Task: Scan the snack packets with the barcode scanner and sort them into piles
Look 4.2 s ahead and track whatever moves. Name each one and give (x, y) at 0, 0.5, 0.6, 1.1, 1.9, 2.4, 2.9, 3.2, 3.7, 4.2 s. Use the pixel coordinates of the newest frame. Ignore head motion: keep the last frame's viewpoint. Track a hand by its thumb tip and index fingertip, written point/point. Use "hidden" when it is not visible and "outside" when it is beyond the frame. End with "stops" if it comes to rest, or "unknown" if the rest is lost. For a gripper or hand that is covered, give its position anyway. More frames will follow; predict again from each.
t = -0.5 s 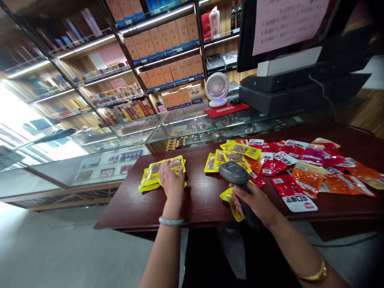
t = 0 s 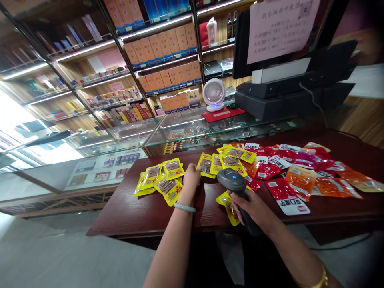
barcode scanner: (235, 186) (214, 191) (216, 190) (248, 187) (235, 174) (242, 177) (266, 194) (263, 201) (253, 200) (266, 199)
yellow snack packet: (206, 165) (192, 168) (186, 167) (170, 166) stops
yellow snack packet: (218, 163) (218, 163) (218, 163) (218, 163) (211, 169) (182, 163) (203, 170) stops
yellow snack packet: (228, 206) (228, 206) (228, 206) (228, 206) (228, 206) (228, 206) (238, 198) (221, 189) (183, 172) (181, 174)
left hand: (203, 166)/(198, 170) (185, 172)/(183, 172) (177, 171)/(175, 171) (213, 170)/(209, 174) (205, 175)/(200, 179) (178, 171)/(168, 171) (231, 201)/(223, 196) (213, 192)/(206, 192) (183, 178)/(173, 176) (231, 171)/(222, 176)
right hand: (230, 193)/(234, 199) (210, 198)/(212, 202) (212, 199)/(216, 203) (245, 195)/(242, 198) (232, 179)/(231, 187) (238, 183)/(237, 189) (263, 201)/(258, 203) (261, 211)/(256, 214) (250, 210)/(248, 213) (264, 207)/(256, 209)

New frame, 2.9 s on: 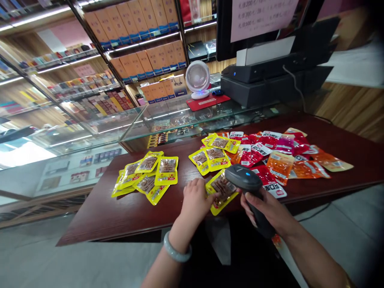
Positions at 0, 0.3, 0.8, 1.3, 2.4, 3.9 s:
barcode scanner: (247, 185) (243, 191) (234, 191) (247, 189) (230, 175) (233, 174)
yellow snack packet: (221, 190) (202, 183) (161, 169) (158, 172) (158, 172) hidden
yellow snack packet: (200, 161) (200, 161) (200, 161) (197, 159) (172, 162) (177, 170)
yellow snack packet: (217, 157) (217, 157) (217, 157) (217, 157) (217, 157) (168, 157)
left hand: (215, 192)/(206, 189) (196, 186)/(189, 187) (163, 175)/(152, 173) (215, 163)/(206, 168) (166, 172)/(161, 175) (156, 152)/(150, 154)
right hand: (243, 193)/(240, 193) (240, 203)/(237, 204) (230, 203)/(230, 204) (244, 199)/(237, 199) (226, 184)/(225, 187) (229, 181)/(227, 184)

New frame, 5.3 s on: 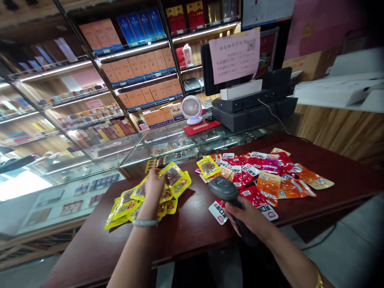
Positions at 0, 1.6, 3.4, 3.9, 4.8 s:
barcode scanner: (227, 195) (213, 201) (215, 190) (204, 197) (235, 208)
yellow snack packet: (208, 166) hidden (148, 185) stops
magenta snack packet: hidden (201, 167) hidden (190, 180) (188, 180)
right hand: (223, 203)/(226, 208) (210, 211)/(213, 212) (209, 198)/(211, 197) (197, 206)/(202, 207) (230, 215)/(229, 216)

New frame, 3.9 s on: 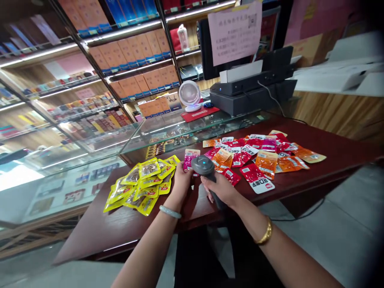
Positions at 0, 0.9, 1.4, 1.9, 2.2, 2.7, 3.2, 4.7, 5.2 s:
barcode scanner: (205, 170) (235, 178) (231, 174) (234, 182) (250, 179) (231, 187) (227, 181) (240, 182) (252, 180)
orange snack packet: (222, 158) (222, 158) (211, 162) (190, 170) (188, 175) (188, 175) hidden hidden hidden
red and white snack packet: (229, 178) (229, 178) (229, 178) (229, 178) (228, 180) (206, 178) (196, 169) (196, 176) (196, 176)
left hand: (194, 168)/(189, 165) (216, 163)/(207, 160) (213, 174)/(203, 168) (199, 176)/(186, 169) (230, 186)/(217, 179) (207, 185)/(199, 180) (198, 167)/(188, 160) (215, 167)/(212, 166) (225, 173)/(217, 168)
right hand: (199, 177)/(204, 180) (231, 183)/(229, 187) (226, 180)/(226, 184) (229, 189)/(235, 198) (243, 187)/(242, 187) (227, 197)/(231, 206) (226, 187)/(226, 197) (234, 190)/(236, 197) (246, 186)/(249, 196)

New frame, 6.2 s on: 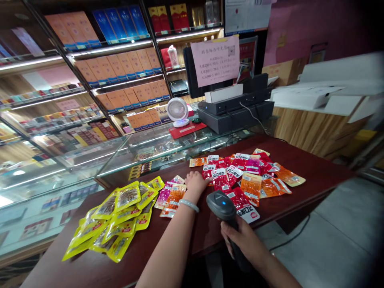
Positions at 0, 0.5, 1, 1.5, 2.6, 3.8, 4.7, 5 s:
barcode scanner: (224, 212) (222, 210) (204, 210) (201, 211) (219, 232) (222, 225) (227, 201) (220, 203)
red and white snack packet: (208, 172) (198, 179) (184, 190) (184, 190) hidden hidden hidden hidden
orange snack packet: (198, 162) (198, 162) (198, 162) (202, 160) (171, 194) hidden hidden hidden
orange snack packet: hidden hidden (209, 178) (209, 178) (209, 178) (209, 178) (205, 183) (189, 185)
left hand: (211, 178)/(199, 177) (194, 178)/(191, 180) (171, 180)/(165, 179) (200, 162)/(198, 159) (203, 183)/(195, 183) (173, 188)/(164, 184) (205, 192)/(197, 183) (187, 194)/(180, 183)
right hand: (219, 221)/(220, 223) (216, 218)/(219, 220) (200, 219)/(201, 222) (195, 223)/(196, 221) (211, 246)/(216, 244) (216, 237)/(218, 237) (221, 208)/(223, 213) (215, 212)/(216, 213)

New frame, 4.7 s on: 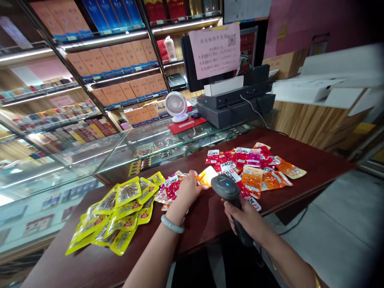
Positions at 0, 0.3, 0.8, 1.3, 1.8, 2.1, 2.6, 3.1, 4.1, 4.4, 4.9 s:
barcode scanner: (229, 194) (221, 196) (222, 194) (222, 200) (213, 217) (234, 217) (249, 220) (225, 231) (263, 236) (243, 226) (239, 221)
orange snack packet: (206, 177) (190, 179) (155, 226) stops
red and white snack packet: (212, 157) (212, 157) (213, 155) (203, 161) (187, 177) (191, 180) stops
red and white snack packet: hidden hidden hidden (225, 177) (225, 177) (225, 177) (221, 180) (188, 182) (177, 186) (177, 186) hidden
large red and white snack packet: (249, 198) (249, 198) (249, 198) (249, 198) (249, 198) (249, 198) (249, 198) (249, 198) (230, 193) (218, 191) (184, 197)
left hand: (205, 186)/(197, 177) (187, 189)/(180, 177) (214, 156)/(204, 158) (197, 162)/(197, 163) (180, 176)/(180, 175) (189, 175)/(186, 169) (213, 179)/(210, 179) (180, 184)/(179, 185) (223, 188)/(219, 182) (216, 193)/(212, 186) (177, 178)/(168, 170)
right hand: (223, 201)/(224, 205) (217, 205)/(217, 206) (217, 202)/(215, 202) (216, 210)/(215, 206) (205, 230)/(212, 231) (227, 229)/(230, 229) (244, 234)/(245, 235) (218, 248)/(224, 246) (257, 250)/(260, 253) (238, 245)/(241, 246) (235, 236)/(237, 236)

